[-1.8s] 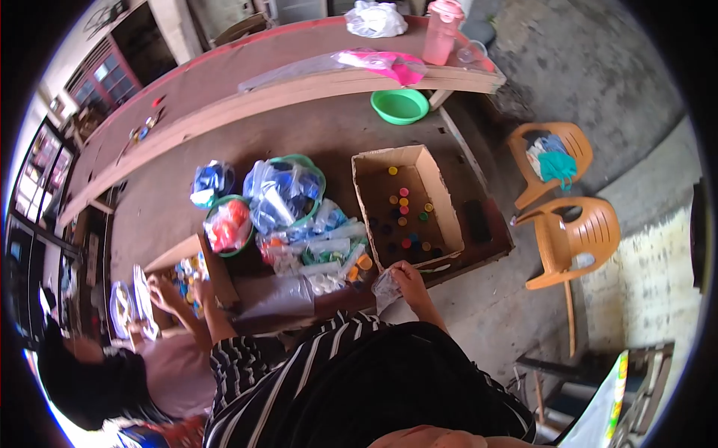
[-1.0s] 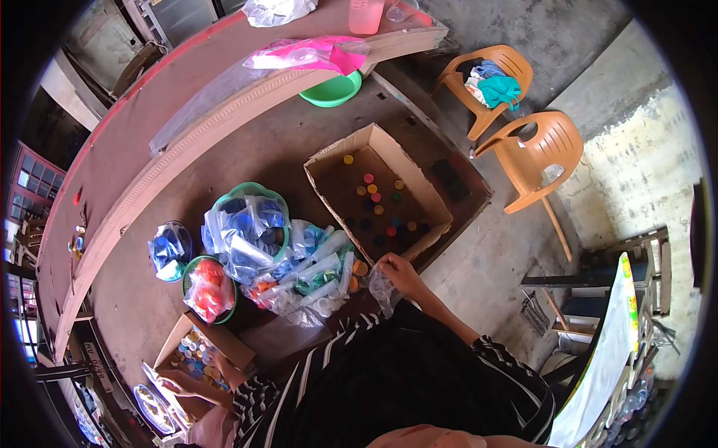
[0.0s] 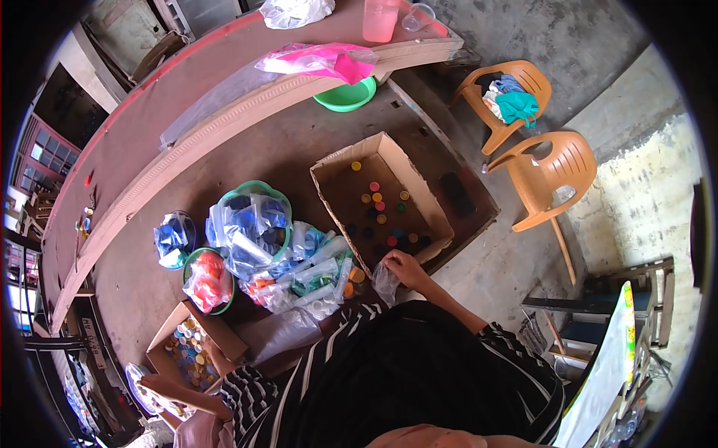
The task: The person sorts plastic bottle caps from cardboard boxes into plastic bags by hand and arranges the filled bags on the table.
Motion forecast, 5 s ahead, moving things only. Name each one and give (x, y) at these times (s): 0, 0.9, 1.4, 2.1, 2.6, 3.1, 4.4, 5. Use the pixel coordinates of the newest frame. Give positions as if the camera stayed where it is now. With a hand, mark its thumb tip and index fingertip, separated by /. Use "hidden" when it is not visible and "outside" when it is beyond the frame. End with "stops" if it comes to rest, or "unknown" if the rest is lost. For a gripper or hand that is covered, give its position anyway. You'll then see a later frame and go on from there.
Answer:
clear plastic bag: (385, 282) (404, 264) (446, 233) (390, 222) (375, 216) (367, 239) (417, 233) (404, 238)
left hand: (224, 346)/(222, 343) (266, 283)/(260, 272) (389, 267)/(394, 247) (370, 213)/(363, 206) (361, 221)/(363, 211) (357, 251)/(350, 232) (408, 240)/(413, 214) (391, 253)/(389, 220)
right hand: (385, 261)/(385, 262) (409, 234)/(406, 236) (460, 198)/(454, 199) (402, 197)/(397, 182) (391, 219)/(390, 217) (398, 234)/(395, 232) (430, 231)/(426, 222) (397, 261)/(392, 252)

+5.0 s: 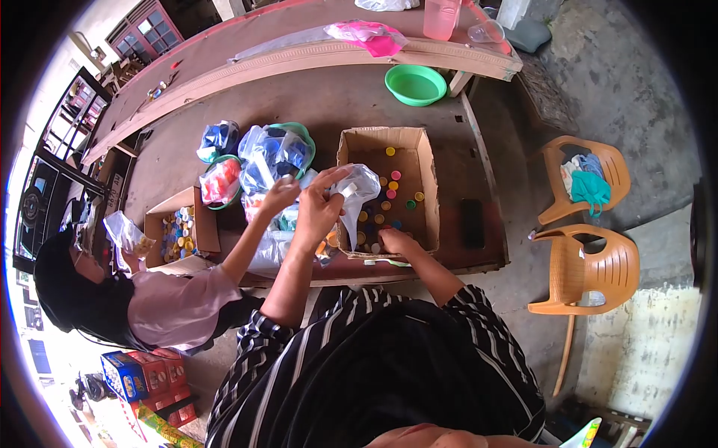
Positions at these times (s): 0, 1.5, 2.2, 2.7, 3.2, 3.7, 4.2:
clear plastic bag: (356, 195) (358, 177) (357, 184) (373, 179) (331, 187) (345, 185) (346, 179)
white bottle cap: hidden hidden hidden hidden (354, 184) (373, 162) hidden
left hand: (336, 200)/(349, 173) (342, 179)/(355, 156) (343, 188)/(355, 164) (363, 183)/(378, 160) (308, 188)/(316, 161) (327, 189)/(335, 164) (326, 183)/(336, 155)
right hand: (379, 251)/(380, 241) (385, 205)/(380, 203) (381, 207)/(380, 198) (385, 187)/(380, 166) (359, 202)/(356, 196) (374, 163)/(377, 159) (395, 142)/(386, 136)

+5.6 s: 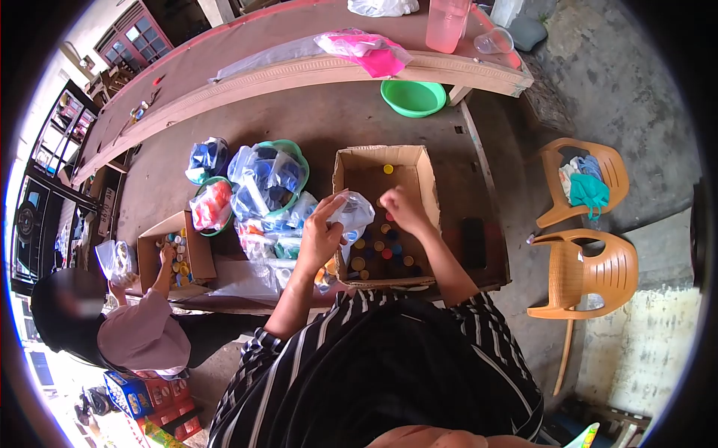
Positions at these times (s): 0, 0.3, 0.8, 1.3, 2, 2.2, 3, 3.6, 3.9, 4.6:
clear plastic bag: (353, 217) (347, 225) (353, 234) (360, 231) (343, 225) (345, 227) (369, 240) (401, 263) (379, 263) (367, 267)
pale yellow bottle cap: (383, 204) (383, 204) (385, 191) (375, 208) (360, 235) (360, 244) hidden hidden hidden hidden
left hand: (335, 226)/(347, 196) (325, 241)/(338, 203) (337, 238)/(346, 210) (340, 226)/(349, 200) (314, 207)/(318, 183) (314, 206)/(317, 182) (321, 229)/(318, 214) (323, 260)/(330, 251) (337, 256)/(343, 245) (356, 242)/(363, 236)
right hand: (384, 204)/(386, 202) (384, 234)/(384, 226) (387, 196)/(389, 194) (386, 181)/(385, 180) (370, 228)/(361, 228) (368, 245)/(355, 238) (392, 255)/(394, 234) (410, 265)/(417, 239) (396, 277)/(403, 245) (374, 298)/(384, 269)

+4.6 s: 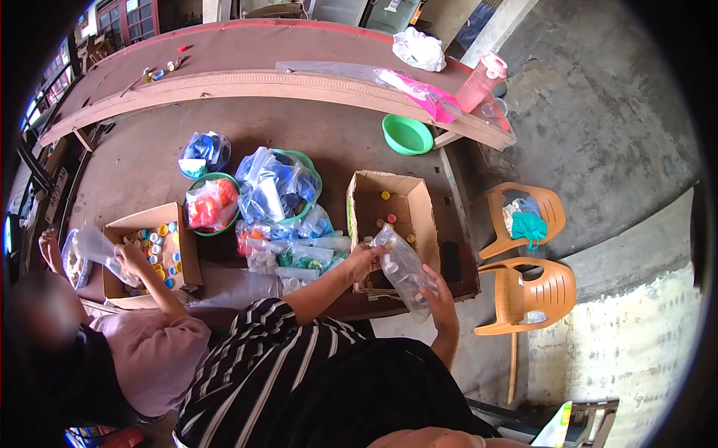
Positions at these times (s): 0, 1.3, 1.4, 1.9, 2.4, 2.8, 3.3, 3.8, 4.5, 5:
clear plastic bag: (403, 269) (401, 268) (403, 270) (406, 269) (396, 221) (351, 211) (366, 213) (373, 216) (363, 203) (371, 211)
left hand: (387, 249)/(388, 245) (376, 234)/(387, 235) (377, 235)/(386, 237) (379, 241)/(387, 240) (374, 188)/(370, 184) (338, 208)/(339, 200) (363, 214)/(357, 206) (364, 217)/(372, 200) (349, 202)/(357, 181) (360, 209)/(371, 190)
right hand: (422, 290)/(425, 267) (425, 287)/(423, 270) (428, 288)/(427, 272) (432, 285)/(430, 273) (418, 246)/(418, 237) (378, 244)/(376, 239) (379, 248)/(382, 243) (396, 217)/(402, 212) (382, 253)/(387, 248) (396, 212)/(398, 204)

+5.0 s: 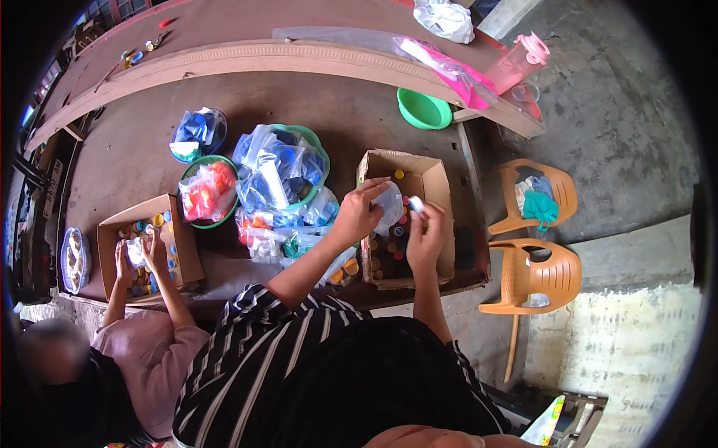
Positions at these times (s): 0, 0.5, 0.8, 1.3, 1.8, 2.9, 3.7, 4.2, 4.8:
clear plastic bag: (387, 208) (361, 199) (332, 217) (323, 241) (332, 241) (303, 240) (319, 245) (384, 263) (463, 265)
left hand: (375, 206)/(388, 184) (343, 198)/(360, 166) (314, 218)/(332, 185) (308, 244)/(321, 215) (320, 240)/(332, 212) (277, 238)/(296, 213) (299, 243)/(321, 218) (379, 269)/(370, 227) (445, 299)/(438, 277)
right hand: (416, 213)/(420, 203) (379, 233)/(378, 223) (379, 236)/(381, 222) (373, 223)/(381, 217) (389, 226)/(390, 215) (395, 234)/(399, 222) (331, 257)/(334, 244) (383, 280)/(398, 278) (474, 260)/(486, 263)

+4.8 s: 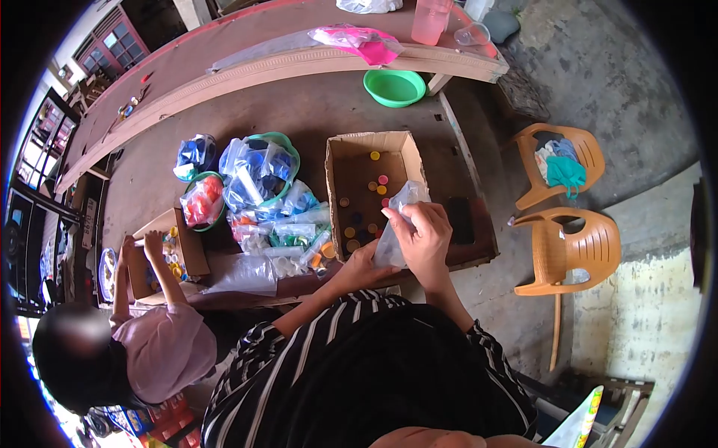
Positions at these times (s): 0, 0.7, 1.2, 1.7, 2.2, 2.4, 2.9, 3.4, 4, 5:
clear plastic bag: (398, 226) (354, 188) (345, 199) (315, 222) (311, 237) (311, 235) (304, 229) (299, 217) (281, 234) (281, 226)
left hand: (397, 269)/(392, 247) (345, 222)/(358, 224) (351, 249)/(352, 231) (310, 262)/(314, 248) (300, 268)/(308, 257) (293, 262)/(298, 255) (286, 256)/(287, 239) (280, 259)/(284, 249) (228, 240)/(230, 231) (202, 239)/(197, 235)
right hand: (386, 215)/(403, 216) (406, 150)/(411, 122) (350, 214)/(350, 211) (315, 225)/(319, 204) (327, 215)/(336, 202) (344, 200)/(349, 191) (322, 186)/(325, 184) (326, 207)/(329, 192) (294, 238)/(294, 226) (287, 238)/(283, 228)

